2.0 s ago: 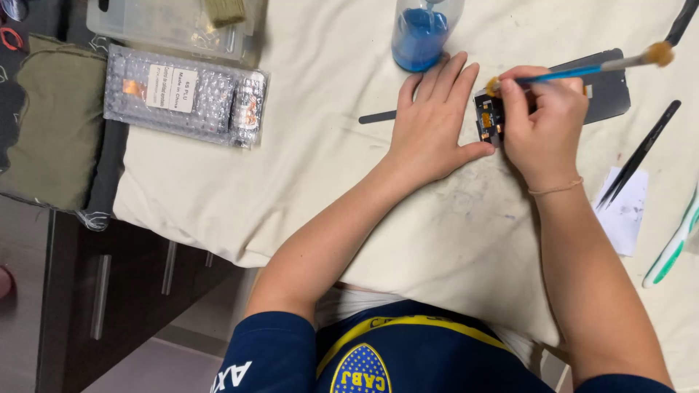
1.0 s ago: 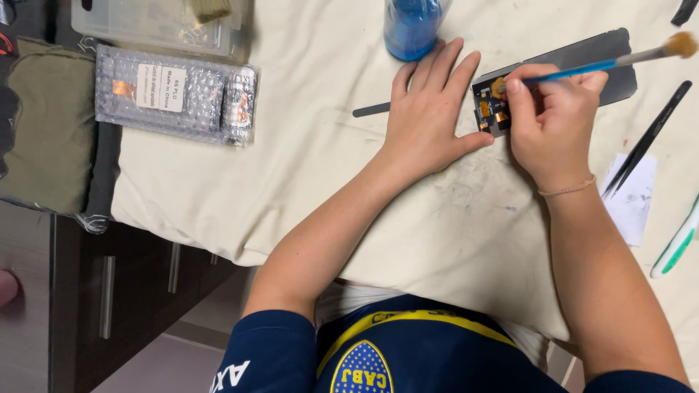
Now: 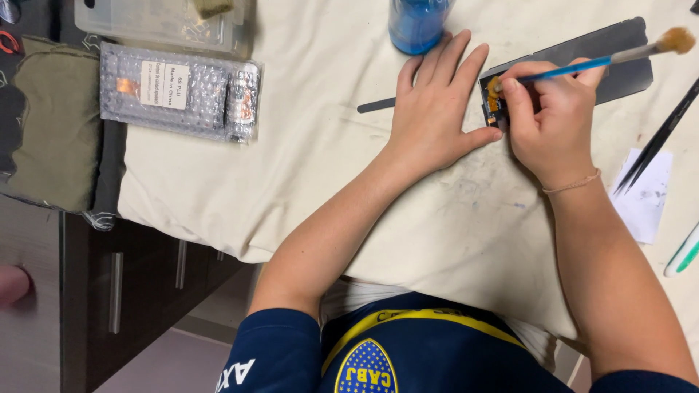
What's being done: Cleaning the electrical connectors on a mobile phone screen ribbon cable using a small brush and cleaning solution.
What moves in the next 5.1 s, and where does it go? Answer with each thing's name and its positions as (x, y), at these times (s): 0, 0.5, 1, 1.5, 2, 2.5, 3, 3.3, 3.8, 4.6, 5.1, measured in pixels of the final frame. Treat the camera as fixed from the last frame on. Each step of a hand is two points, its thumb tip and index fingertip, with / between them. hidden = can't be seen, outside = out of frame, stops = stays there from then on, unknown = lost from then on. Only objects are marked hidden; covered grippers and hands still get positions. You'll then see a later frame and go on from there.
small blue-handled brush: (588, 66) (627, 63) (671, 54) (683, 71) (680, 58) (627, 77) (612, 90) (613, 91) (579, 110) (624, 84) (566, 106)
left hand: (499, 136)/(483, 51) (499, 136)/(503, 59) (499, 134)/(502, 59) (498, 134)/(501, 58) (497, 134)/(502, 58) (499, 136)/(501, 60) (500, 137)/(484, 64) (502, 138)/(484, 71) stops
right hand: (516, 79)/(507, 98) (552, 81)/(545, 105) (612, 68)/(594, 80) (629, 61)/(596, 73) (621, 62)/(601, 72) (552, 93)/(557, 130) (540, 104)/(528, 119) (545, 104)/(529, 117) (517, 115)/(506, 127) (563, 95)/(555, 104) (502, 95)/(492, 96)

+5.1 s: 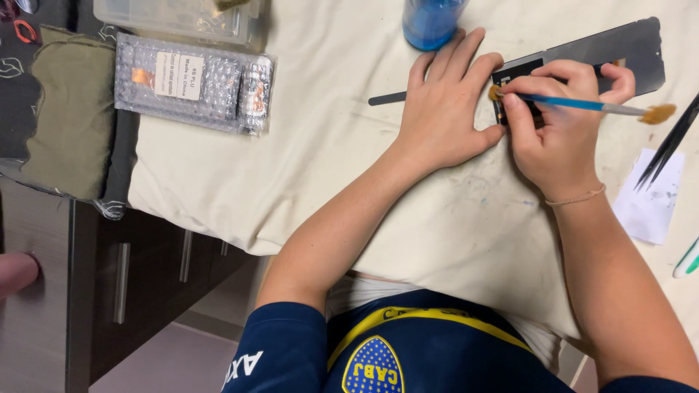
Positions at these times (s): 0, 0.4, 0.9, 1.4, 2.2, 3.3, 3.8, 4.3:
small blue-handled brush: (579, 104) (609, 87) (593, 100) (628, 91) (646, 85) (642, 94) hidden hidden
right hand: (515, 92)/(505, 93) (533, 97)/(524, 104) (519, 103)/(512, 112) (551, 101)/(542, 117) (575, 97)/(560, 120) (570, 94)/(550, 117) unknown

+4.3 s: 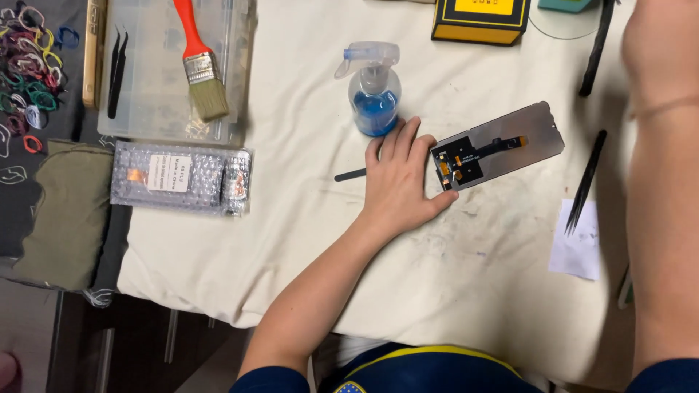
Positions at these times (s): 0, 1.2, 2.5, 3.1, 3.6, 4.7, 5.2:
small blue-handled brush: hidden (583, 98) (604, 86) (582, 95) (622, 115) (564, 136) (560, 143)
phone screen with ribbon cable: (498, 147) (495, 149) (497, 147) (496, 151) (504, 147) (500, 144) (517, 137)
left hand: (455, 197)/(431, 144) (458, 193)/(433, 143) (458, 196)/(435, 143) (459, 195)/(435, 144) (462, 194)/(438, 145) (465, 194)/(437, 145) (498, 160)/(517, 160)
right hand: (665, 12)/(656, 20) (523, 109)/(511, 131) (564, 101)/(553, 113) (524, 111)/(512, 132) (570, 117)/(560, 146) (508, 140)/(496, 153) (513, 148)/(498, 148)

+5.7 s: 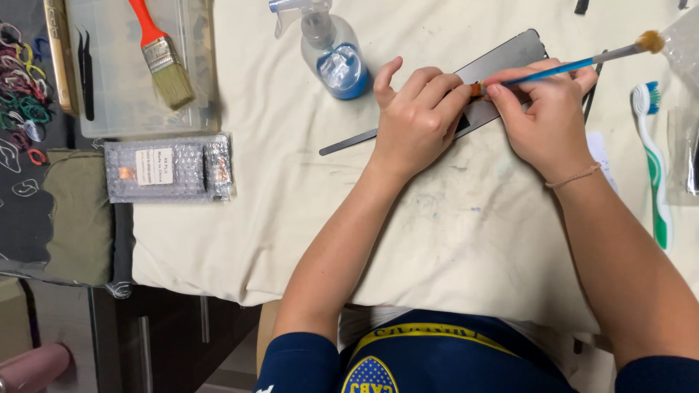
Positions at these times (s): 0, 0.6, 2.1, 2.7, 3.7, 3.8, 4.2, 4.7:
small blue-handled brush: (570, 67) (555, 66) (478, 78) (518, 92) (619, 49) (602, 64) (537, 79) (551, 43)
phone screen with ribbon cable: (491, 76) (492, 85) (462, 84) (464, 95) (478, 92) (478, 92) (477, 88) (468, 94)
left hand: (457, 83)/(465, 94) (412, 103)/(427, 106) (339, 162)/(334, 163) (339, 162)/(336, 160) (339, 170)/(340, 170) (340, 168)/(338, 172) (339, 166)/(337, 158) (340, 171)/(336, 166)
right hand: (496, 85)/(491, 104) (488, 82)/(479, 98) (429, 91)/(422, 104) (467, 107)/(458, 122) (577, 65)/(562, 83) (543, 81)/(535, 111) (477, 99)/(479, 129) (512, 68)/(503, 87)

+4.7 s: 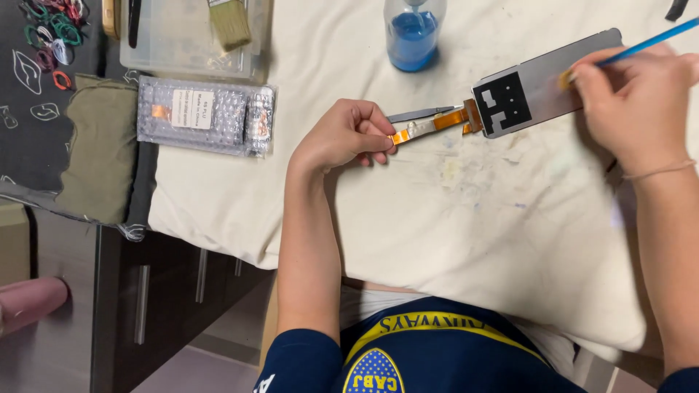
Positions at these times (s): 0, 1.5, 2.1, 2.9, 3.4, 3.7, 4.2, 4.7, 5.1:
small blue-handled brush: (639, 47) (529, 88) (634, 62) (538, 106) (558, 103) (571, 101) (594, 97) (519, 128) (518, 133)
phone screen with ribbon cable: (552, 84) (560, 78) (555, 84) (555, 77) (549, 86) (550, 85) (535, 102) (517, 116) (516, 117)
left hand: (392, 146)/(390, 140) (390, 145)/(395, 139) (396, 147)/(391, 153) (390, 142)/(387, 151) (384, 145)/(385, 151) (383, 144)/(385, 151) (402, 209)/(405, 219) (385, 218)/(384, 226) (385, 216)/(380, 221)
right hand: (589, 67)/(573, 87) (488, 103)/(494, 132) (576, 79)/(571, 119) (501, 116)/(505, 143) unknown

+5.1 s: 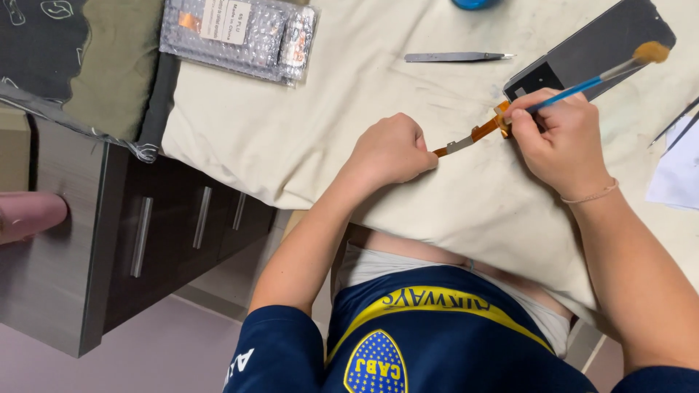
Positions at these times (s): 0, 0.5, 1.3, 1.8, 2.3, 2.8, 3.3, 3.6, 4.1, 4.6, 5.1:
small blue-handled brush: (576, 90) (572, 104) (518, 142) (506, 152) (499, 157) (502, 157) (523, 143) (594, 97) (587, 100) (542, 169) (522, 176)
phone screen with ribbon cable: (590, 60) (591, 58) (583, 63) (585, 64) (588, 69) (583, 68) (585, 69) (590, 64) (598, 69) (604, 62) (606, 64)
left hand: (419, 162)/(415, 166) (420, 165)/(389, 155) (420, 169)/(395, 170) (419, 166)/(401, 168) (421, 166)/(402, 167) (421, 171)/(398, 171) (419, 172)/(399, 171) (422, 173)/(398, 172) (426, 171)/(399, 172) (430, 169)/(402, 173) (426, 169)/(408, 164)
right hand: (521, 110)/(513, 128) (518, 105)/(504, 119) (477, 138)/(465, 148) (457, 147)/(454, 149) (449, 151)/(446, 152) (457, 145)/(448, 154) (479, 135)/(468, 148) (525, 104)/(515, 140) (531, 112)/(523, 130) (551, 136)/(537, 139) (505, 147)/(509, 152)

